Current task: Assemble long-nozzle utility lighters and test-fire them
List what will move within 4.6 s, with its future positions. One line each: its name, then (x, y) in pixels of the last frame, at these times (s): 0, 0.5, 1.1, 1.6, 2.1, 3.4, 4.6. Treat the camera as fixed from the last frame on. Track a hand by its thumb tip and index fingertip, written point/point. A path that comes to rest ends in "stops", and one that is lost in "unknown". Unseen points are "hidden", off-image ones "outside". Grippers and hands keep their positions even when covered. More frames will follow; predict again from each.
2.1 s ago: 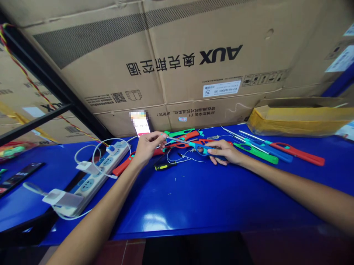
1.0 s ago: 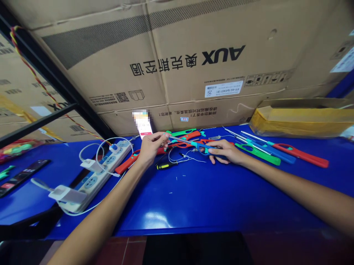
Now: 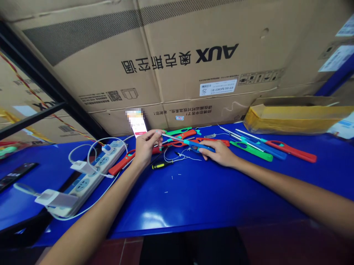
small teal trigger piece: (160, 145) (158, 144) (160, 135) (150, 132) hidden hidden hidden
left hand: (162, 132)/(164, 132) (163, 132)/(164, 134) (160, 128)/(163, 132) (150, 123)/(153, 131) (154, 128)/(158, 131) (180, 148)/(180, 143) (184, 152)/(189, 147)
right hand: (198, 150)/(199, 154) (198, 150)/(198, 154) (198, 148)/(192, 151) (197, 148)/(194, 151) (200, 144)/(201, 149) (198, 151)/(194, 150) (195, 153)/(190, 150)

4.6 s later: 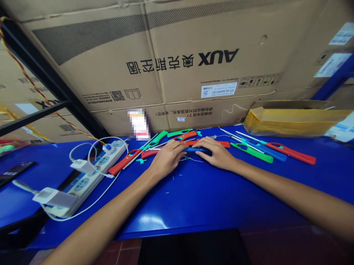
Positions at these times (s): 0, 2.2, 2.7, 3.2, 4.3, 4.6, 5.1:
blue long-nozzle lighter: (195, 149) (199, 150) (201, 152) (201, 149) (198, 148) (202, 143) (207, 137)
left hand: (185, 152)/(191, 147) (187, 152)/(190, 148) (187, 153)/(191, 149) (186, 152)/(191, 147) (177, 144)/(180, 141) (166, 136)/(169, 136) (171, 142)/(174, 143)

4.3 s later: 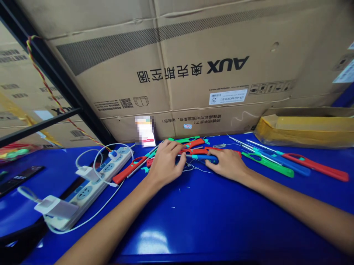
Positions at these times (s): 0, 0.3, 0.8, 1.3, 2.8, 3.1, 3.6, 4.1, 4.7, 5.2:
blue long-nozzle lighter: (206, 158) (210, 152) (216, 145) (215, 146) (211, 151) stops
left hand: (185, 153)/(188, 149) (173, 143)/(176, 143) (178, 150)/(181, 151) (170, 148)/(175, 147) (181, 160)/(182, 159) (180, 156)/(181, 159) (171, 146)/(170, 153) (167, 142)/(167, 146) (175, 149)/(175, 150) (176, 146)/(176, 140)
right hand: (207, 159)/(207, 158) (208, 153)/(210, 154) (215, 145)/(216, 145) (213, 148)/(215, 150) (209, 156)/(206, 150) (210, 154)/(207, 150) (211, 153)/(209, 147) (214, 155)/(209, 149) stops

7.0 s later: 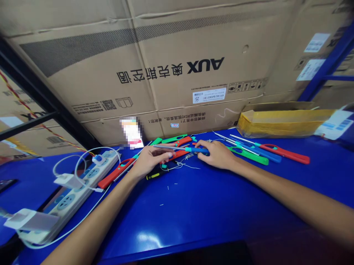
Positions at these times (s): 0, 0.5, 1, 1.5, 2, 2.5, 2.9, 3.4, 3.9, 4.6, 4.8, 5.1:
blue long-nozzle lighter: (198, 150) (195, 154) (195, 152) (194, 153) (192, 155) (192, 156) (195, 153) (195, 152) (193, 153) (199, 159) (202, 161) (202, 161)
left hand: (173, 155)/(175, 149) (172, 146)/(180, 149) (172, 146)/(173, 161) (179, 156)/(181, 152) (179, 159)/(185, 152) (178, 158)/(184, 152) (188, 170)/(196, 165) (180, 161)/(183, 161) (179, 161)/(183, 162) (180, 163)/(183, 161) (181, 163)/(184, 162) (182, 164)/(186, 164)
right hand: (198, 154)/(195, 148) (195, 158)/(191, 154) (195, 156)/(192, 150) (196, 157)/(194, 149) (195, 159)/(191, 151) (195, 160)/(192, 151) (196, 157)/(192, 149) (196, 155)/(193, 147) (198, 152)/(195, 147) (195, 158)/(191, 152) (197, 149)/(193, 147) (196, 146)/(191, 141)

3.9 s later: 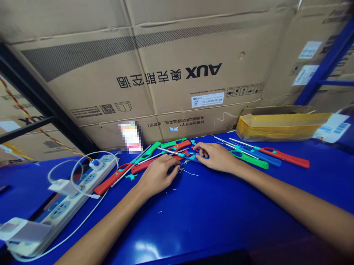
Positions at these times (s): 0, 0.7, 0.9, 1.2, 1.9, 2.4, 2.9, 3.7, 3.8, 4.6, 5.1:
blue long-nozzle lighter: (192, 158) (199, 164) (202, 165) (202, 165) (202, 165) (202, 165) (202, 165) (202, 165) (202, 165) hidden hidden
red lighter shell: hidden hidden hidden hidden (205, 149) (207, 150) (207, 149) (202, 150) (200, 152) (193, 158) (193, 159)
small teal trigger piece: hidden hidden hidden hidden (175, 159) (177, 158) (175, 157) (175, 154) (176, 155) (179, 159) (183, 162)
left hand: (178, 166)/(182, 166) (179, 167)/(183, 165) (180, 168)/(183, 166) (182, 168)/(185, 168) (178, 162)/(182, 154) (178, 161)/(181, 156) (177, 161)/(179, 151) (176, 157)/(174, 156) (176, 158)/(175, 157) (179, 161)/(182, 157) (179, 161)/(183, 158)
right hand: (198, 156)/(194, 151) (194, 162)/(190, 156) (196, 153)/(192, 151) (196, 149)/(190, 145) (193, 151)/(190, 153) (200, 150)/(196, 151) (203, 151)/(202, 153) (195, 152)/(192, 150) (193, 156)/(190, 148) (189, 163)/(186, 154) (188, 165)/(184, 156)

